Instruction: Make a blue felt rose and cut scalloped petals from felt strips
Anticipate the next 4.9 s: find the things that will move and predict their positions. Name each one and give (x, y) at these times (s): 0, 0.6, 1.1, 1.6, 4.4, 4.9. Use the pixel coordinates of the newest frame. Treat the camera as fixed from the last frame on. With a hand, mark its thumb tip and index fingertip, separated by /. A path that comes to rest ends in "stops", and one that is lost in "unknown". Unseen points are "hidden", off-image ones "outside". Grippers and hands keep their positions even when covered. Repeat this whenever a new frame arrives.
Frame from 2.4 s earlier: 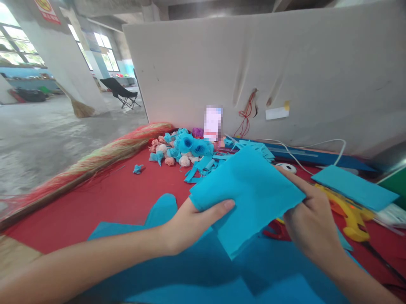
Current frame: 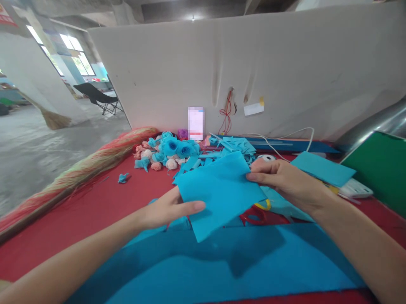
folded blue felt sheet: (220, 194) (202, 263) (206, 260) (204, 252) (213, 241) (214, 226)
left hand: (200, 198)/(212, 184) (220, 230)/(226, 205) (223, 219)/(221, 197) (218, 205)/(221, 195) (211, 210)/(213, 212) (207, 194)/(209, 195)
right hand: (244, 182)/(249, 184) (216, 228)/(225, 231) (220, 214)/(228, 232) (232, 206)/(233, 220) unknown

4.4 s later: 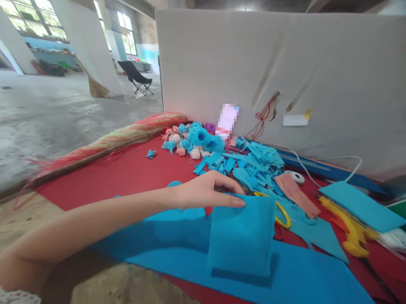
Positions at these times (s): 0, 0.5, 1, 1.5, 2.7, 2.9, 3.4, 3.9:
folded blue felt sheet: (242, 235) (243, 222) (250, 208) (257, 202) (259, 235) (257, 237) (265, 265) (264, 265)
left hand: (244, 207)/(244, 209) (243, 190)/(243, 192) (249, 198)/(237, 208) (245, 192)/(253, 184) (231, 201)/(236, 210) (229, 204)/(234, 214) (234, 227)/(238, 239) (230, 224)/(240, 238)

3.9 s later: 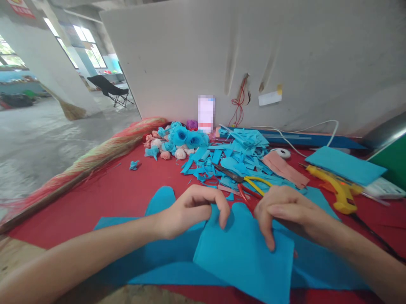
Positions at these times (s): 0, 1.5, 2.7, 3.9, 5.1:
folded blue felt sheet: (246, 253) (238, 228) (232, 226) (216, 145) (216, 145)
long blue felt strip: (193, 258) (193, 258) (193, 258) (193, 258) (200, 211)
left hand: (212, 219)/(219, 231) (233, 208)/(237, 222) (232, 207)/(228, 203) (175, 297)/(172, 291) (121, 204)/(136, 193)
right hand: (261, 211)/(271, 253) (235, 191)/(244, 209) (232, 198)/(231, 205) (264, 217)/(252, 202) outside/(372, 224)

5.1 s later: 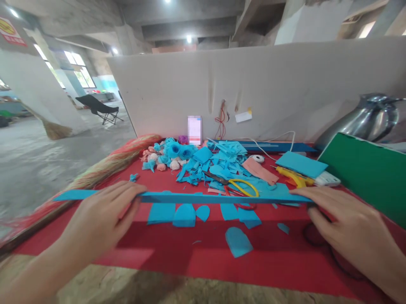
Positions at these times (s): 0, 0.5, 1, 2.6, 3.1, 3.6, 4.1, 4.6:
long blue felt strip: (193, 198) (203, 253) (194, 232) (166, 225) stops
left hand: (137, 200)/(145, 194) (140, 220)/(145, 227) (152, 209)/(163, 205) unknown
right hand: (318, 204)/(298, 196) (292, 240)/(275, 238) (266, 220)/(255, 210) (219, 285)/(221, 281) outside/(223, 295) (224, 261)/(221, 257) (229, 213)/(218, 206) (226, 213)/(222, 211)

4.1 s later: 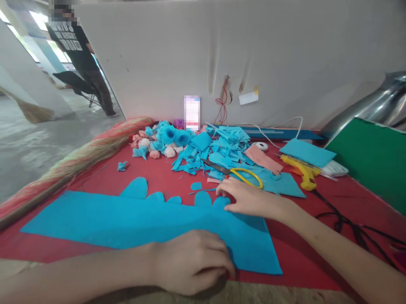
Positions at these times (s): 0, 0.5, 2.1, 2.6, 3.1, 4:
blue felt petal: (221, 203) (220, 204) (205, 200) (197, 190) (185, 173) (177, 159)
red and yellow scissors: (233, 173) (233, 173) (233, 173) (235, 175) (235, 178) (237, 190)
left hand: (225, 272)/(235, 286) (225, 270)/(234, 284) (212, 205)/(213, 204) (208, 188)/(200, 196) (197, 172)/(184, 183) (183, 158)/(173, 166)
right hand: (231, 205)/(218, 198) (227, 206)/(223, 204) (213, 195)/(211, 192) (251, 185)/(239, 174) unknown

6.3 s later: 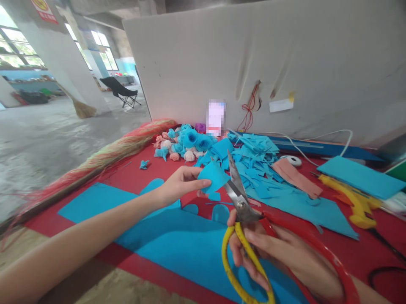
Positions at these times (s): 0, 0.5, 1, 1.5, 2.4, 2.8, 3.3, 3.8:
long blue felt strip: (180, 237) (180, 237) (180, 237) (180, 237) (180, 237) (180, 237) (180, 237) (185, 245)
blue felt petal: (214, 177) (212, 178) (215, 187) (222, 194) (237, 231) (230, 236) (247, 215) (240, 200)
red and yellow scissors: (254, 228) (251, 229) (254, 230) (290, 196) (307, 198) stops
left hand: (213, 184)/(211, 189) (211, 183)/(206, 190) (215, 194)/(205, 202) (221, 199)/(217, 207) (232, 221)/(234, 223) (234, 227)/(239, 230) (211, 223)/(219, 214) (206, 235)/(214, 240)
right hand: (243, 227)/(223, 227) (241, 233)/(226, 235) (246, 225)/(232, 245) (290, 194)/(282, 187) (233, 224)/(224, 217) (237, 233)/(231, 215) (250, 216)/(242, 207) (244, 202)/(235, 193)

